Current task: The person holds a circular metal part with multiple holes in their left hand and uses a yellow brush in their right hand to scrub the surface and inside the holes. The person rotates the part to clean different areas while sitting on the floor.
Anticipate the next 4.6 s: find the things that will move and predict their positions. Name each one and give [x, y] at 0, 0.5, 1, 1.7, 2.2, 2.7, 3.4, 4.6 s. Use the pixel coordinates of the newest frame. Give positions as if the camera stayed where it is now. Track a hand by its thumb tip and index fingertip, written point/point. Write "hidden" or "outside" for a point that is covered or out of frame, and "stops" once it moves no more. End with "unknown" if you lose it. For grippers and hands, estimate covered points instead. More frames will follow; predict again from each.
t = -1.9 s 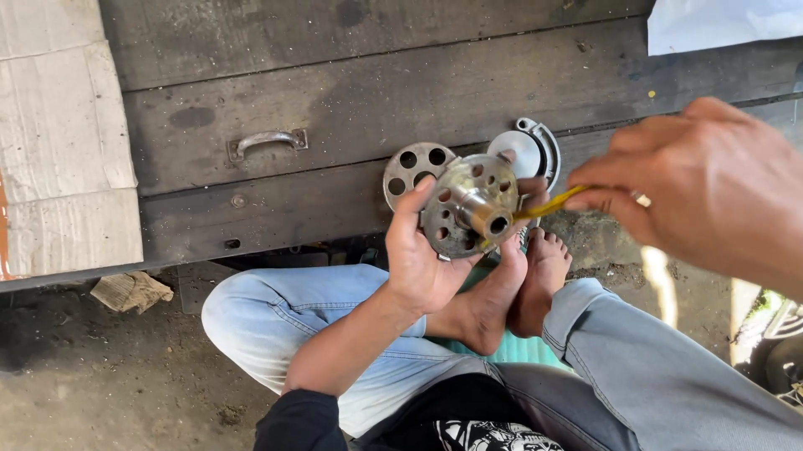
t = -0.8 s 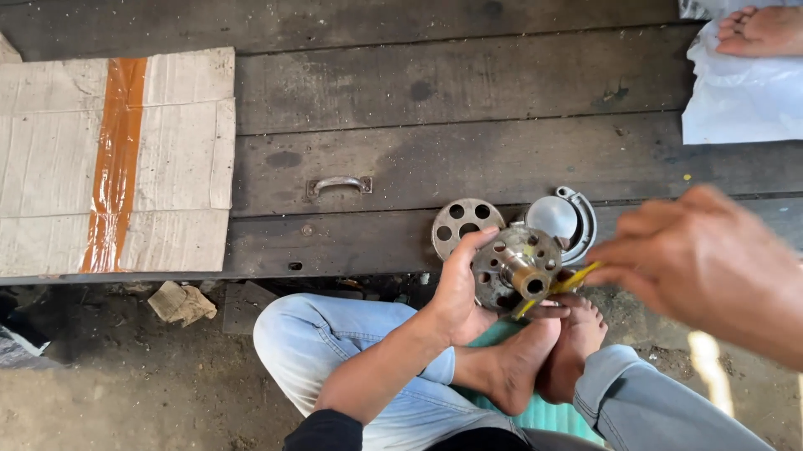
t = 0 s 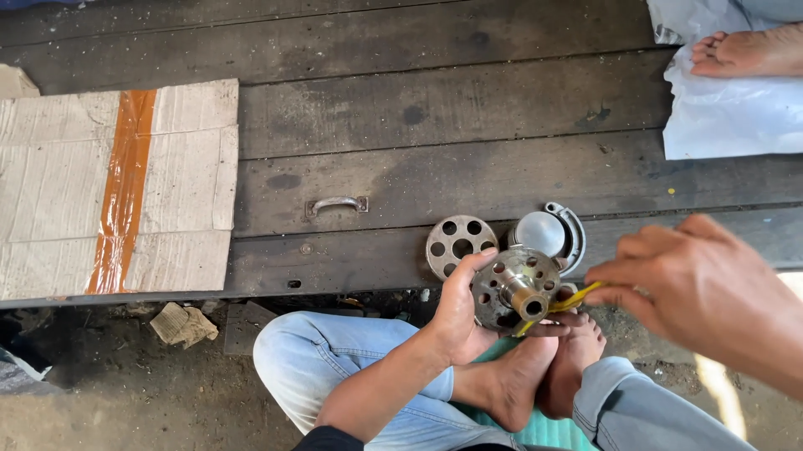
yellow brush: [565, 304] [569, 307] [571, 301] [603, 263] [588, 239] [590, 255] [577, 282] [567, 267]
left hand: [497, 248]/[558, 265] [505, 251]/[572, 271] [492, 249]/[549, 266] [490, 252]/[540, 267] [505, 258]/[548, 273] [483, 233]/[564, 268] [485, 238]/[564, 276] [492, 237]/[569, 277]
right hand: [599, 303]/[588, 278] [603, 302]/[593, 285] [589, 305]/[584, 282] [610, 262]/[612, 237] [625, 233]/[615, 201] [628, 259]/[616, 246] [601, 286]/[599, 273] [590, 264]/[591, 250]

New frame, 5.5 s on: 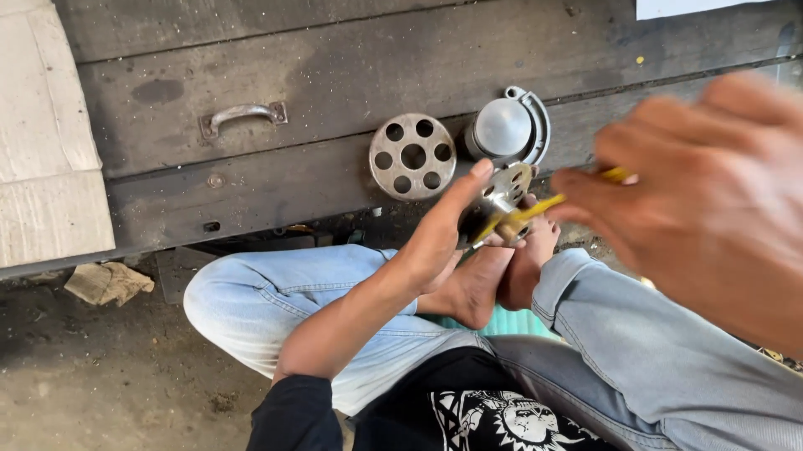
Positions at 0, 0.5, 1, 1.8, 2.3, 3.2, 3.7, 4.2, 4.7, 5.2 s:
perforated metal disc with shaft: [497, 204] [487, 195] [462, 193] [412, 170] [430, 178] [438, 178] [437, 176] [424, 172] [432, 183] [456, 192]
yellow brush: [542, 207] [532, 190] [548, 161] [483, 222] [511, 203] [500, 180] [497, 183] [493, 177] [497, 161] [506, 165]
left hand: [486, 162]/[533, 181] [468, 152]/[525, 165] [431, 149]/[465, 162] [356, 159]/[427, 108] [373, 156]/[457, 115] [378, 164]/[459, 114] [380, 161]/[458, 111] [365, 166]/[435, 104] [379, 190]/[438, 113] [407, 165]/[473, 137]
right hand: [536, 207]/[578, 184] [558, 158]/[586, 175] [577, 152]/[584, 163] [522, 233]/[550, 249] [556, 216]/[568, 233] [546, 205]/[563, 238] [537, 210]/[566, 244] [530, 202]/[555, 246] [535, 190]/[556, 233] [546, 194]/[565, 219]

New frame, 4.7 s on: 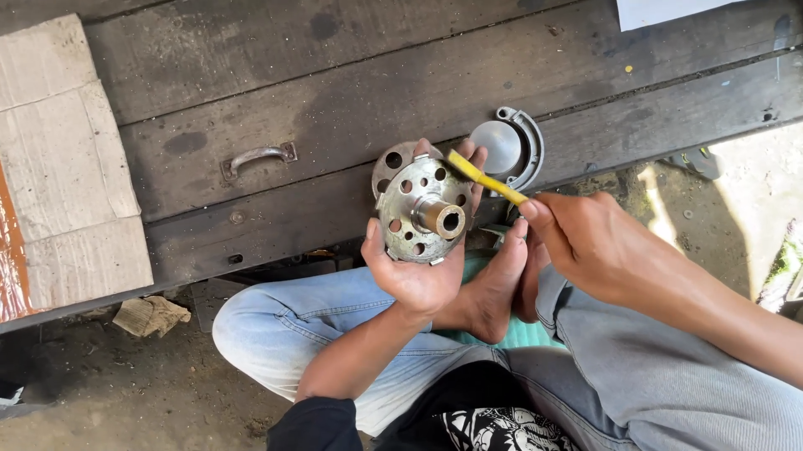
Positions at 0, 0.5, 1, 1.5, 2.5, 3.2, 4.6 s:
perforated metal disc with shaft: [425, 209] [451, 216] [450, 214] [452, 220] [454, 225] [473, 232] [453, 229]
yellow brush: [491, 183] [499, 186] [503, 190] [501, 199] [511, 200] [500, 224] [512, 204]
left hand: [376, 219]/[427, 146] [403, 195]/[463, 164] [408, 190]/[457, 173] [405, 174]/[475, 179] [400, 174]/[506, 197] [418, 182]/[426, 169] [393, 175]/[474, 197]
right hand: [528, 207]/[554, 247] [539, 211]/[561, 233] [543, 215]/[570, 246] [545, 215]/[573, 237] [556, 218]/[585, 241] [542, 234]/[562, 248] [557, 221]/[585, 242]

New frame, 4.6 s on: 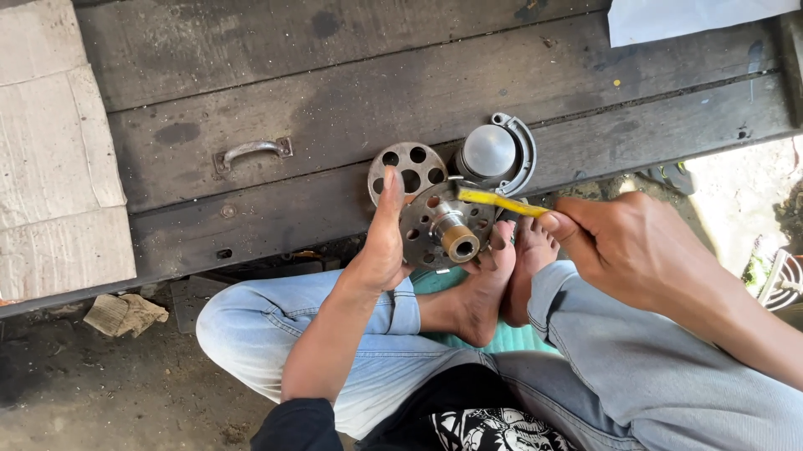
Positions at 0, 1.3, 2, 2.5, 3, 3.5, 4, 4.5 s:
perforated metal disc with shaft: [448, 225] [457, 221] [448, 206] [443, 204] [445, 206] [440, 199] stops
yellow brush: [506, 203] [498, 203] [493, 189] [500, 191] [505, 187] [506, 189] [508, 182] [497, 187]
left hand: [390, 170]/[468, 195] [407, 178]/[506, 202] [373, 211]/[471, 149] [365, 206]/[473, 147] [382, 200]/[453, 158] [371, 186]/[442, 150] [375, 186]/[436, 163] [372, 186]/[437, 158]
right hand: [550, 221]/[575, 242] [539, 221]/[568, 251] [529, 209]/[557, 251] [535, 214]/[570, 252] [539, 212]/[571, 252] [542, 212]/[572, 251] [544, 204]/[572, 251] [532, 213]/[555, 241]

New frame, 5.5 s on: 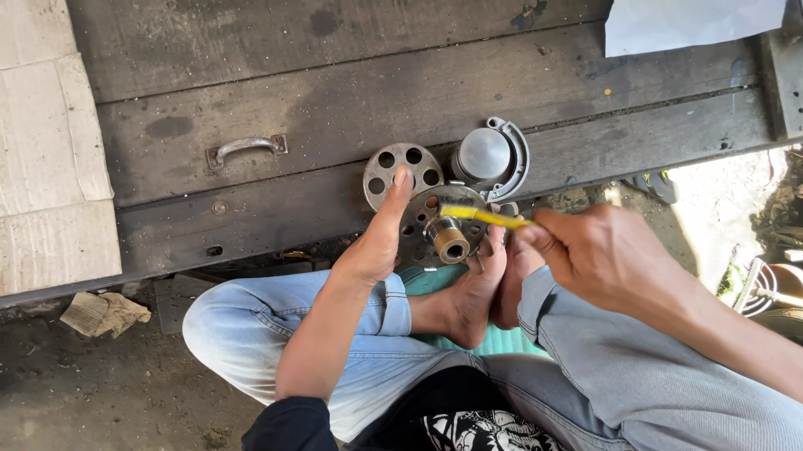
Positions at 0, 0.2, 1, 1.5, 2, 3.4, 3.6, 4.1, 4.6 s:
perforated metal disc with shaft: [444, 228] [447, 230] [445, 227] [450, 228] [452, 231] [442, 214] [426, 197] [422, 199] [408, 199]
yellow brush: [489, 218] [487, 224] [496, 212] [499, 215] [496, 219] [496, 219] [489, 210] [466, 242] [470, 237]
left hand: [400, 180]/[404, 166] [403, 176]/[411, 171] [399, 173]/[411, 166] [410, 182]/[415, 164] [411, 179]/[417, 164] [380, 160]/[454, 168] [348, 162]/[467, 161] [367, 196]/[433, 142] [353, 201]/[411, 142]
right hand: [527, 233]/[556, 248] [524, 238]/[542, 251] [533, 224]/[546, 240] [534, 227]/[539, 239] [535, 229]/[549, 249] [530, 237]/[563, 270] [523, 232]/[564, 266] [503, 254]/[514, 296] [507, 249]/[521, 285]

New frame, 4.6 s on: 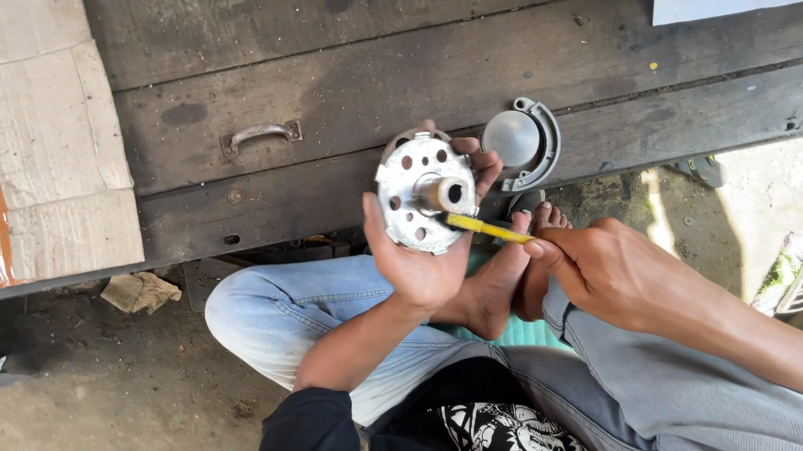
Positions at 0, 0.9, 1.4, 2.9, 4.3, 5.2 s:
perforated metal disc with shaft: [427, 193] [441, 199] [441, 206] [444, 213] [455, 214] [461, 210]
yellow brush: [493, 231] [489, 213] [499, 210] [508, 208] [520, 207] [531, 193]
left hand: [368, 196]/[430, 131] [391, 184]/[471, 164] [389, 188]/[430, 168] [508, 225]/[414, 182] [524, 218]/[440, 209] [538, 235]/[423, 151]
right hand: [533, 246]/[547, 283] [529, 235]/[566, 251] [543, 230]/[583, 248] [551, 230]/[574, 262] [563, 225]/[574, 247] [575, 210]/[582, 222]

